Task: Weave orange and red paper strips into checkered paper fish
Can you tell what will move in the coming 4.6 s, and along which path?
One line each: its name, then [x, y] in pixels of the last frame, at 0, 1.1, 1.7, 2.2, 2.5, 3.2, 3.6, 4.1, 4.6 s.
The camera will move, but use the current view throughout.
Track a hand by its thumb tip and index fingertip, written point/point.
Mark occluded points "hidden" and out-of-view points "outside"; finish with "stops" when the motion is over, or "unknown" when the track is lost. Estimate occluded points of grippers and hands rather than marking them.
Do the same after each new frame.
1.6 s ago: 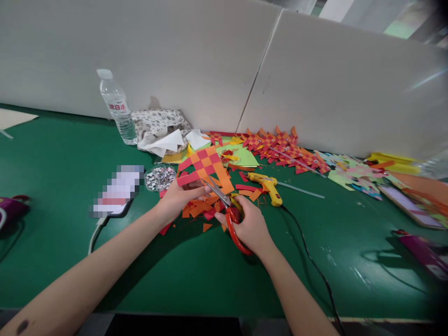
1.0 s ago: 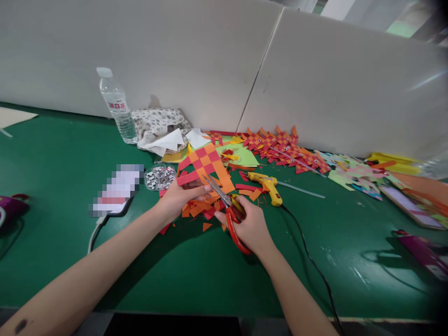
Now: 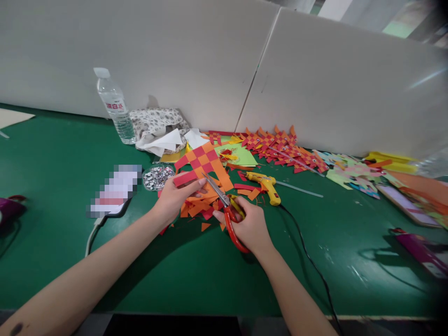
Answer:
red and yellow handled scissors: [229, 207] [229, 207] [229, 207] [229, 205] [230, 205] [230, 205] [249, 195] [263, 196] [248, 201]
orange and red woven paper fish: [204, 161] [204, 161] [204, 162] [195, 160] [193, 155] [192, 153] [194, 155] [207, 194] [211, 239]
left hand: [206, 181]/[205, 180] [207, 182]/[205, 184] [209, 183]/[205, 186] [200, 176]/[198, 176] [199, 174]/[197, 174] [201, 177]/[197, 174] [203, 182]/[199, 178] [213, 211]/[217, 202] unknown
right hand: [218, 215]/[235, 217] [219, 214]/[239, 218] [218, 213]/[233, 216] [220, 211]/[236, 214] [221, 212]/[235, 214] [220, 212]/[234, 214] [235, 196]/[241, 201] [240, 206]/[247, 202] [234, 223]/[234, 215]

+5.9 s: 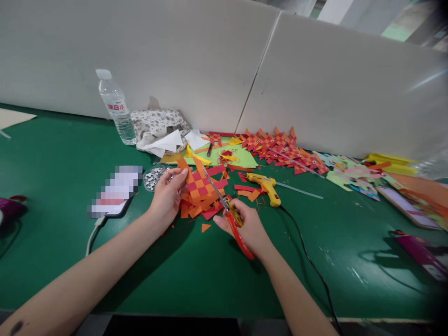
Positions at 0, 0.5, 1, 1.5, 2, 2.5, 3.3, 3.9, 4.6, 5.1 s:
orange and red woven paper fish: [200, 187] [207, 198] [212, 198] [207, 198] stops
left hand: [189, 172]/[181, 172] [205, 183]/[202, 181] [210, 188]/[204, 187] [206, 184]/[200, 184] [210, 188]/[204, 188] [210, 188]/[204, 191] [209, 185]/[203, 187] [212, 188]/[206, 189] [208, 183]/[204, 185] [208, 184]/[202, 183]
right hand: [215, 222]/[229, 219] [217, 214]/[232, 216] [219, 211]/[235, 214] [218, 216]/[233, 215] [218, 217]/[234, 216] [217, 216]/[235, 219] [217, 217]/[236, 220] [217, 216]/[235, 220] [222, 210]/[235, 213] [219, 214]/[231, 213]

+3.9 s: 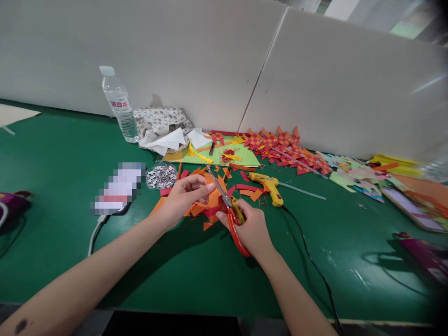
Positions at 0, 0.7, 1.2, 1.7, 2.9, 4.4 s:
red and yellow handled scissors: [230, 208] [234, 206] [231, 208] [230, 208] [231, 206] [267, 197]
orange and red woven paper fish: [212, 199] [210, 195] [210, 198] [211, 199] [212, 204] [233, 221]
left hand: [215, 186]/[209, 188] [211, 181]/[207, 184] [211, 183]/[205, 182] [214, 185]/[207, 185] [217, 190]/[214, 190] [222, 196]/[225, 200]
right hand: [220, 215]/[238, 220] [224, 209]/[237, 212] [221, 213]/[233, 212] [220, 214]/[233, 214] [222, 212]/[236, 216] [248, 205]/[248, 206]

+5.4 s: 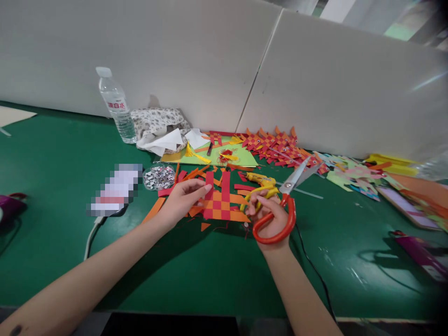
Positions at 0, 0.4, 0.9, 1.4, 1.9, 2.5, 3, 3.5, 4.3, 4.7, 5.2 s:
red and yellow handled scissors: [281, 198] [239, 201] [228, 206] [227, 207] [228, 207] [244, 198] [253, 197] [243, 200] [232, 206] stops
orange and red woven paper fish: [220, 203] [210, 196] [209, 198] [209, 204] [209, 207] [212, 202] [205, 200] [204, 200] [204, 198] [205, 202] [206, 202]
left hand: [213, 188]/[209, 190] [205, 181]/[202, 182] [210, 185]/[207, 185] [211, 186]/[210, 188] [212, 188]/[211, 190] [210, 184]/[207, 188] [209, 186]/[202, 182] [209, 186]/[205, 185] [206, 181]/[206, 183] [212, 186]/[211, 187] [211, 185]/[211, 187]
right hand: [259, 197]/[262, 197] [224, 205]/[235, 207] [217, 214]/[233, 214] [216, 216]/[233, 216] [218, 213]/[233, 217] [228, 202]/[238, 207] [239, 196]/[241, 202] [229, 202]/[235, 205] [223, 209]/[234, 212] [221, 212]/[233, 212] [221, 212]/[234, 216]

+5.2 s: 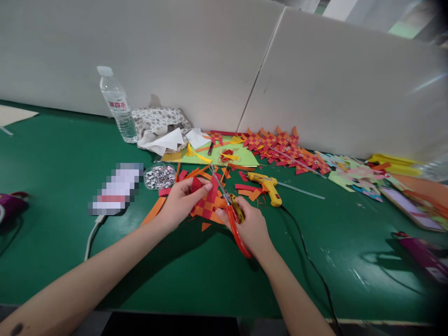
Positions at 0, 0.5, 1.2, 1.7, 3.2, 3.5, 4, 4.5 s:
red and yellow handled scissors: [230, 206] [229, 207] [228, 207] [242, 200] [265, 197] [257, 199] [239, 204] [230, 207]
orange and red woven paper fish: [207, 202] [207, 201] [207, 201] [207, 207] [227, 177] [223, 181] [195, 150] [203, 155]
left hand: [212, 185]/[212, 187] [211, 184]/[210, 186] [211, 184]/[210, 186] [214, 188]/[212, 192] [207, 181]/[218, 189] [223, 205]/[219, 198] [201, 174]/[196, 173] [206, 180]/[201, 176]
right hand: [222, 212]/[235, 216] [221, 213]/[234, 215] [221, 212]/[235, 218] [228, 204]/[238, 209] [238, 198]/[248, 199] [229, 203]/[241, 199] [224, 208]/[237, 209] [219, 214]/[230, 208]

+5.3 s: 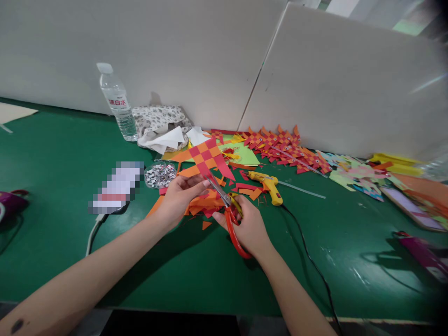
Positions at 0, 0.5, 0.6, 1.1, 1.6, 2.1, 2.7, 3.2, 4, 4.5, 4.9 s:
red and yellow handled scissors: [230, 208] [230, 208] [230, 208] [230, 207] [229, 207] [229, 207] [228, 207] [229, 207] [245, 197] [262, 194] [263, 193]
orange and red woven paper fish: [207, 157] [207, 156] [206, 156] [205, 156] [205, 156] [202, 157] [202, 158] [205, 162] [198, 167] [225, 200] [225, 190]
left hand: [211, 183]/[203, 178] [211, 182]/[204, 179] [211, 182]/[205, 179] [211, 182]/[208, 179] [209, 181]/[208, 178] [208, 179]/[208, 177] [207, 180]/[207, 181] [212, 183]/[211, 182] [192, 178]/[193, 178] [225, 220]/[224, 205] [213, 186]/[209, 185]
right hand: [219, 216]/[230, 210] [219, 216]/[232, 214] [218, 216]/[231, 215] [218, 216]/[236, 219] [218, 215]/[239, 219] [217, 214]/[235, 218] [217, 215]/[237, 219] [218, 215]/[233, 215] [229, 201]/[237, 208] [232, 203]/[247, 198] [234, 201]/[242, 192]

